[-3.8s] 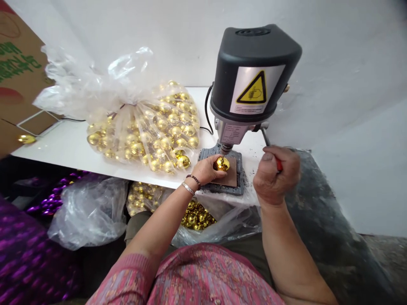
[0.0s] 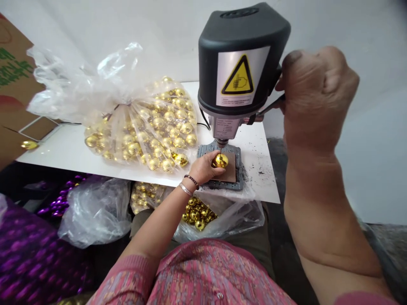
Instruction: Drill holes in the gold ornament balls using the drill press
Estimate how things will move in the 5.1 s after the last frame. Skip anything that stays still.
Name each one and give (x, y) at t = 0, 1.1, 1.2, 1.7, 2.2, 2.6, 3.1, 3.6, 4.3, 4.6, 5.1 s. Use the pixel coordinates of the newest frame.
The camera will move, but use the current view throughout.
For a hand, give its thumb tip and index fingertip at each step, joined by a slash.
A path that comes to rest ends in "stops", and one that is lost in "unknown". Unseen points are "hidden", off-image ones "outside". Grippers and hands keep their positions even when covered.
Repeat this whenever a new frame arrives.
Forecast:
gold ornament ball: (221, 161) (220, 160) (220, 161) (220, 159) (221, 160) (221, 160) (204, 194) hidden hidden hidden hidden
gold ornament ball: (181, 160) (181, 160) (181, 160) (181, 160) (181, 160) (181, 160) (181, 160) (181, 158) (201, 169) (209, 161) (217, 160)
drill press lever with red knob: hidden (272, 109) (272, 109) (270, 134) (265, 143) (260, 143) (265, 131) (271, 115) (272, 109) (272, 95) (270, 97)
left hand: (222, 169)/(220, 152) (222, 168)/(221, 153) (222, 168)/(221, 152) (222, 168)/(222, 153) (222, 168)/(221, 153) (222, 168)/(221, 153) (204, 202)/(206, 177) (183, 163)/(185, 153) (202, 170)/(202, 158) (214, 164)/(210, 156) (220, 166)/(216, 154)

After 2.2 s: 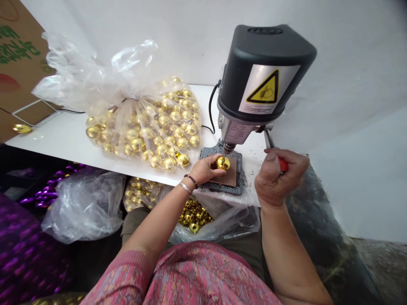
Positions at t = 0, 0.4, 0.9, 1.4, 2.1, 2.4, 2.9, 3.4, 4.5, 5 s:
gold ornament ball: (223, 164) (223, 164) (204, 195) hidden hidden hidden hidden hidden hidden hidden
gold ornament ball: (183, 160) (183, 160) (183, 160) (184, 157) (206, 170) (213, 163) (220, 163) (223, 162) (222, 163) (219, 166)
drill press lever with red knob: (274, 151) (268, 151) (275, 139) (284, 125) (285, 120) (284, 107) (282, 109) (285, 108) (271, 149) (281, 122)
left hand: (224, 172)/(224, 157) (224, 172)/(223, 157) (205, 203)/(208, 179) (186, 163)/(188, 153) (206, 171)/(206, 159) (217, 166)/(213, 158) (222, 169)/(219, 157) (226, 171)/(222, 155) (226, 171)/(224, 156) (224, 175)/(221, 159)
right hand: (271, 157)/(270, 153) (263, 160)/(264, 159) unknown

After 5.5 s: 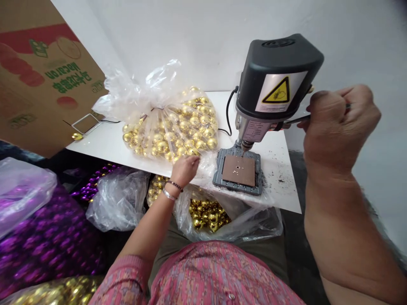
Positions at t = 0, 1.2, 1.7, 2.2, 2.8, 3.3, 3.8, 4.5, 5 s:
gold ornament ball: hidden (209, 168) (217, 173) (230, 159) (235, 159) (238, 163) (239, 164) (240, 163) (232, 171)
drill press lever with red knob: (300, 119) (304, 122) (300, 114) (297, 108) (301, 106) (300, 108) (296, 142) (287, 145) hidden
left hand: (199, 162)/(200, 161) (207, 167)/(208, 157) (213, 169)/(217, 166) (236, 162)/(232, 157) (240, 165)/(235, 153) (242, 172)/(238, 155) (242, 172)/(239, 155) (242, 172)/(240, 155) (236, 181)/(234, 164)
right hand: (321, 95)/(317, 107) (320, 102)/(317, 116) unknown

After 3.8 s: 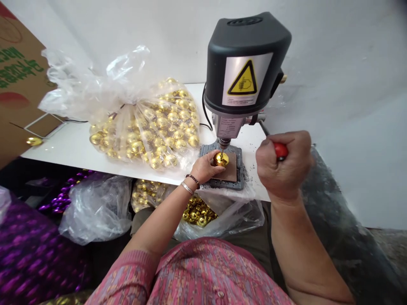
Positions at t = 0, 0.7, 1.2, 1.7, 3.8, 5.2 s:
gold ornament ball: (221, 160) (222, 160) (214, 168) (201, 223) hidden hidden
gold ornament ball: hidden hidden hidden hidden (210, 158) (222, 160)
drill press lever with red knob: (269, 138) (262, 141) hidden hidden (273, 99) (271, 134)
left hand: (224, 169)/(220, 151) (223, 168)/(222, 151) (217, 179)/(215, 162) (181, 156)/(187, 154) (216, 161)/(211, 156) (226, 168)/(222, 153)
right hand: (270, 141)/(269, 142) (259, 153)/(260, 149) unknown

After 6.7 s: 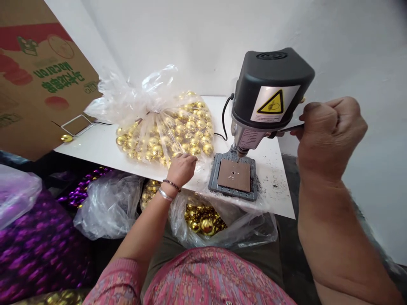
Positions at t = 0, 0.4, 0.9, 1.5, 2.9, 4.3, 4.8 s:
gold ornament ball: hidden hidden (199, 152) (223, 170) (235, 168) hidden hidden
drill press lever with red knob: hidden (296, 128) (299, 130) (295, 127) (288, 150) hidden (295, 131)
left hand: (197, 164)/(200, 165) (187, 159)/(188, 157) (203, 156)/(198, 149) (230, 169)/(219, 164) (240, 177)/(237, 162) (207, 188)/(206, 175) (143, 136)/(145, 137)

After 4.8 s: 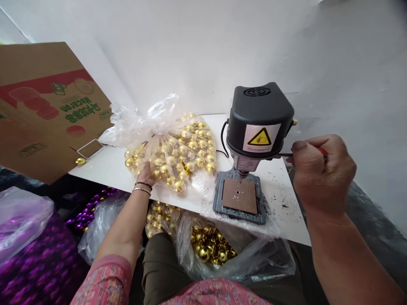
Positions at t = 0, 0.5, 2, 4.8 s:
left hand: (149, 158)/(151, 158) (155, 172)/(155, 170) (205, 194)/(206, 184) (151, 186)/(152, 182)
right hand: (296, 142)/(296, 148) (297, 146)/(299, 151) (303, 153)/(300, 156) (305, 106)/(299, 121)

